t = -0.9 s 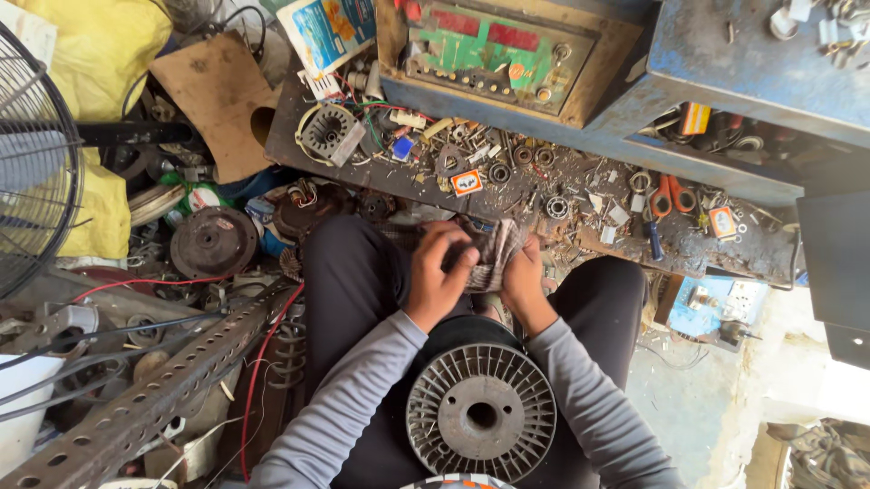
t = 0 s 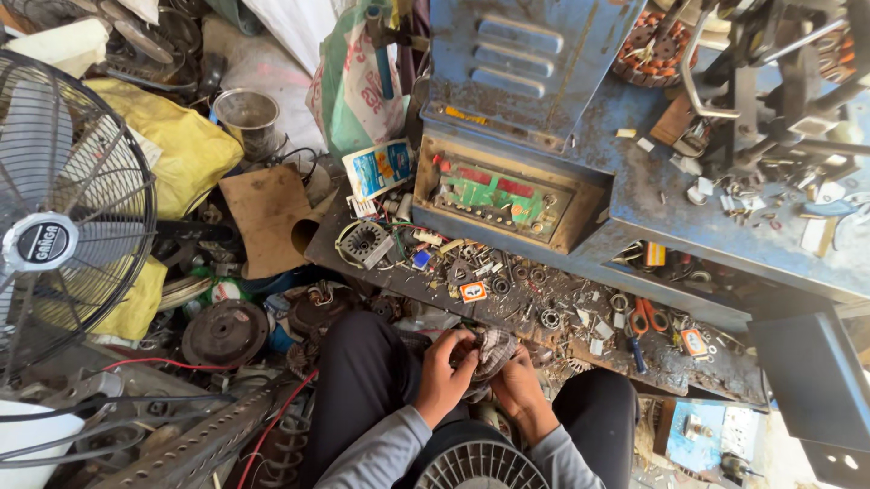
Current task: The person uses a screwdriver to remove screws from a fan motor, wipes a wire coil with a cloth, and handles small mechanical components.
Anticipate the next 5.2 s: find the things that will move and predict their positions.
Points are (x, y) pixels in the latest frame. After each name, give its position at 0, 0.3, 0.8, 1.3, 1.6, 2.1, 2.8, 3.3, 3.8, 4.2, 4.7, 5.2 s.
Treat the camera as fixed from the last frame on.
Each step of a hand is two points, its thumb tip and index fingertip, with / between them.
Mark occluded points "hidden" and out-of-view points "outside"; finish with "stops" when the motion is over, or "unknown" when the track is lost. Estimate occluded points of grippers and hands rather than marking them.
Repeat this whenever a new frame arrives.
checkered cloth rag: (493, 353) (488, 362) (496, 368) (496, 366) (491, 371) (474, 382) (488, 365) (484, 358) (495, 357) (488, 357) stops
small metal ball bearing: hidden hidden hidden (477, 354) (440, 349) (444, 355) (467, 359) (467, 358) (466, 356) hidden hidden hidden
left hand: (476, 351)/(472, 339) (466, 347)/(465, 339) (477, 363)/(476, 352) (473, 364)/(470, 350) (429, 340)/(439, 341) (428, 338)/(444, 339) (460, 362)/(467, 357) (455, 358)/(465, 359) stops
right hand: (488, 351)/(483, 339) (486, 372)/(482, 355) (493, 361)/(489, 345) (490, 359)/(489, 348) (487, 368)/(487, 358) (471, 386)/(472, 373) (478, 367)/(477, 360) (478, 370)/(475, 357) (494, 367)/(492, 357) (485, 371)/(476, 355) stops

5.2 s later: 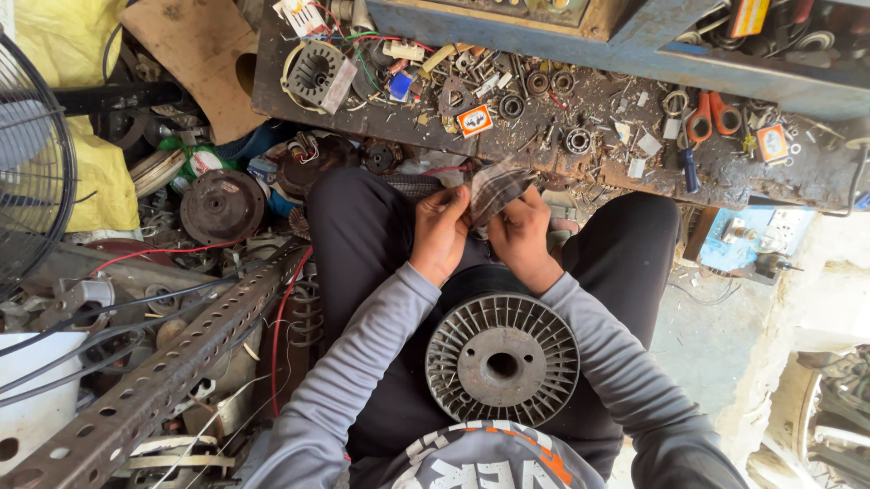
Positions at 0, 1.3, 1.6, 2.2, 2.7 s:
left hand: (461, 190)/(469, 189) (452, 191)/(460, 193) (461, 194)/(464, 198) (471, 199)/(471, 198) (485, 203)/(476, 193)

